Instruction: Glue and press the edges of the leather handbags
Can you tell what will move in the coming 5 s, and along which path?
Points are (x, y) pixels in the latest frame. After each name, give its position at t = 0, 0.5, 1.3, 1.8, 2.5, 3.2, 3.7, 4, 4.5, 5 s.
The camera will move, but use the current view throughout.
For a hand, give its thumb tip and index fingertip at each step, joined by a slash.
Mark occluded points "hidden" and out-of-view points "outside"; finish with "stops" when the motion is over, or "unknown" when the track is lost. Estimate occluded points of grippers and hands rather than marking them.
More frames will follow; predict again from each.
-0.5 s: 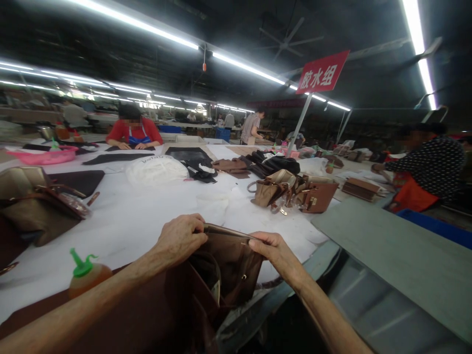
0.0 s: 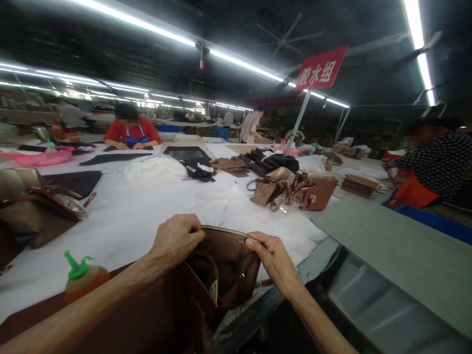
brown leather handbag: (220, 275) (221, 275) (218, 276) (218, 276) (212, 277) (214, 277) (213, 277) (213, 278) (211, 279) (209, 284)
left hand: (200, 232)/(196, 239) (200, 233)/(196, 241) (198, 232)/(196, 241) (199, 233)/(196, 239) (188, 241)/(180, 244) (185, 237)/(181, 239) (187, 238)/(183, 240) (181, 237)/(180, 238) (177, 237)/(181, 224) (181, 240)/(184, 217)
right hand: (249, 241)/(244, 251) (246, 238)/(245, 251) (229, 236)/(234, 245) (220, 232)/(223, 241) (215, 229)/(218, 237) (210, 230)/(214, 236) (208, 227)/(211, 237) (205, 227)/(209, 235) (203, 231)/(201, 226) (190, 231)/(192, 244)

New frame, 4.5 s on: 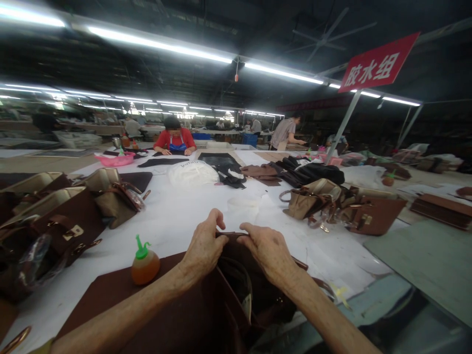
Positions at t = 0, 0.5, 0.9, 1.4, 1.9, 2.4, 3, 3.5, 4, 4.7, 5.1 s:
brown leather handbag: (253, 287) (252, 291) (241, 288) (251, 298) (247, 292) (251, 294) (249, 291) (247, 291) (246, 291) (251, 289) (257, 293)
left hand: (221, 239)/(224, 227) (224, 242)/(226, 220) (235, 239)/(252, 233) (261, 239)/(264, 240) (259, 234)/(261, 236) (261, 236)/(260, 239) (256, 238)/(258, 238) (256, 230)/(253, 239) (259, 229)/(253, 237) (220, 247)/(233, 243) (251, 241)/(246, 245)
right hand: (243, 237)/(240, 232) (233, 235)/(234, 248) (275, 237)/(278, 249) (285, 249)/(286, 260) (275, 246)/(275, 246) (269, 239)/(272, 246) (266, 235)/(266, 240) (263, 230)/(267, 240) (260, 230)/(255, 231) (275, 244)/(281, 258) (278, 244)/(282, 257)

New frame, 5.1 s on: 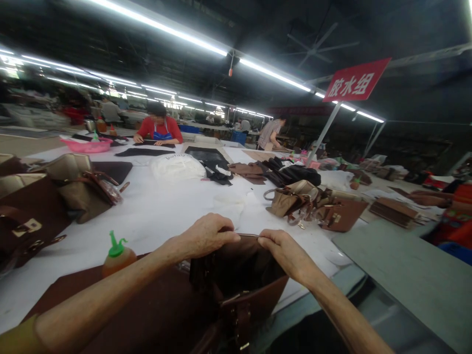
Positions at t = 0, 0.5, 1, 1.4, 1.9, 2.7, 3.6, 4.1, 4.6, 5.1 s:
brown leather handbag: (238, 287) (237, 285) (237, 278) (235, 277) (236, 277) (239, 283) (240, 286) (234, 282) stops
left hand: (236, 237)/(231, 242) (237, 238)/(235, 241) (232, 229)/(235, 232) (230, 233)/(232, 238) (233, 233)/(231, 239) (216, 242)/(223, 234) (219, 237)/(216, 247) (217, 234)/(216, 243) (215, 230)/(210, 246) (210, 241)/(207, 251)
right hand: (261, 240)/(264, 252) (259, 239)/(262, 249) (255, 236)/(263, 247) (252, 233)/(261, 244) (248, 233)/(254, 244) (244, 238)/(250, 249) (239, 239)/(252, 252) (227, 235)/(237, 245) (224, 237)/(236, 247) (224, 238)/(235, 252)

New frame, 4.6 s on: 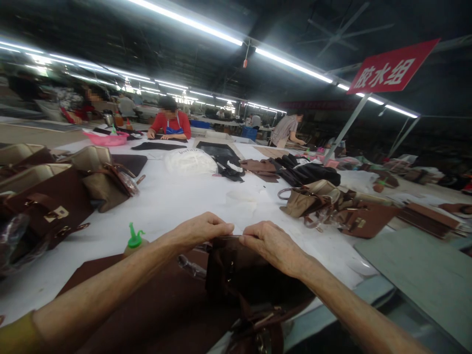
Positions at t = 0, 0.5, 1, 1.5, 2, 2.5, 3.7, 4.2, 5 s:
brown leather handbag: (257, 292) (257, 291) (258, 294) (259, 297) (259, 300) (261, 297) (301, 316) (254, 265) (231, 295)
left hand: (236, 231)/(229, 246) (230, 241)/(226, 251) (229, 240)/(229, 251) (216, 255)/(225, 250) (222, 242)/(221, 254) (232, 240)/(233, 245) (228, 237)/(234, 211) (217, 247)/(224, 218) (210, 235)/(222, 223)
right hand: (244, 238)/(258, 250) (244, 239)/(256, 255) (234, 240)/(237, 252) (236, 242)/(239, 255) (242, 242)/(250, 256) (285, 250)/(280, 249) (309, 253)/(311, 262) (291, 249)/(283, 237) (285, 308)/(291, 268)

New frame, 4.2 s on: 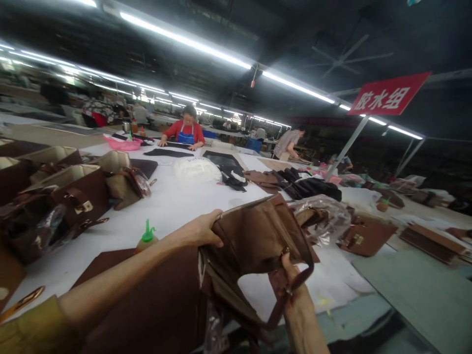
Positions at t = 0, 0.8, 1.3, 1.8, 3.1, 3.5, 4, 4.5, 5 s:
brown leather handbag: (251, 264) (230, 288) (232, 300) (226, 292) (240, 287) (240, 286) (240, 286) (239, 285) (236, 284)
left hand: (220, 244)/(227, 221) (214, 235)/(225, 225) (203, 241)/(215, 243) (205, 249)/(240, 250) (237, 240)/(233, 244) (236, 238)/(231, 243) stops
right hand: (284, 251)/(278, 242) (276, 302)/(283, 269) (275, 280)/(277, 289) (276, 274)/(266, 272) (278, 257)/(271, 265) (274, 254)/(271, 263) (270, 251)/(271, 264) (261, 247)/(265, 258) (251, 239)/(254, 251)

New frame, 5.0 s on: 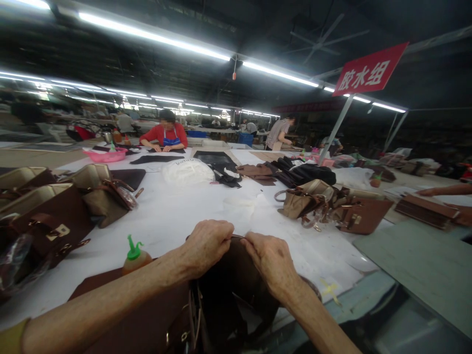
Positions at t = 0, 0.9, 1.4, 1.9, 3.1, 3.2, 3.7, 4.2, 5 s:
brown leather handbag: (232, 293) (227, 291) (228, 294) (228, 294) (240, 306) (236, 308) (242, 316) (241, 313) (240, 310)
left hand: (224, 240)/(224, 246) (220, 243)/(224, 243) (220, 240)/(217, 250) (222, 241)/(219, 250) (202, 258)/(223, 253) (205, 254)/(224, 256) (232, 254)/(233, 258) (229, 248)/(235, 254) (231, 248)/(236, 256)
right hand: (245, 240)/(250, 252) (248, 240)/(253, 254) (247, 241)/(253, 255) (240, 244)/(242, 247) (251, 244)/(260, 259) (254, 249)/(263, 265) (254, 251)/(251, 248) (249, 249)/(256, 261) (243, 246)/(252, 258)

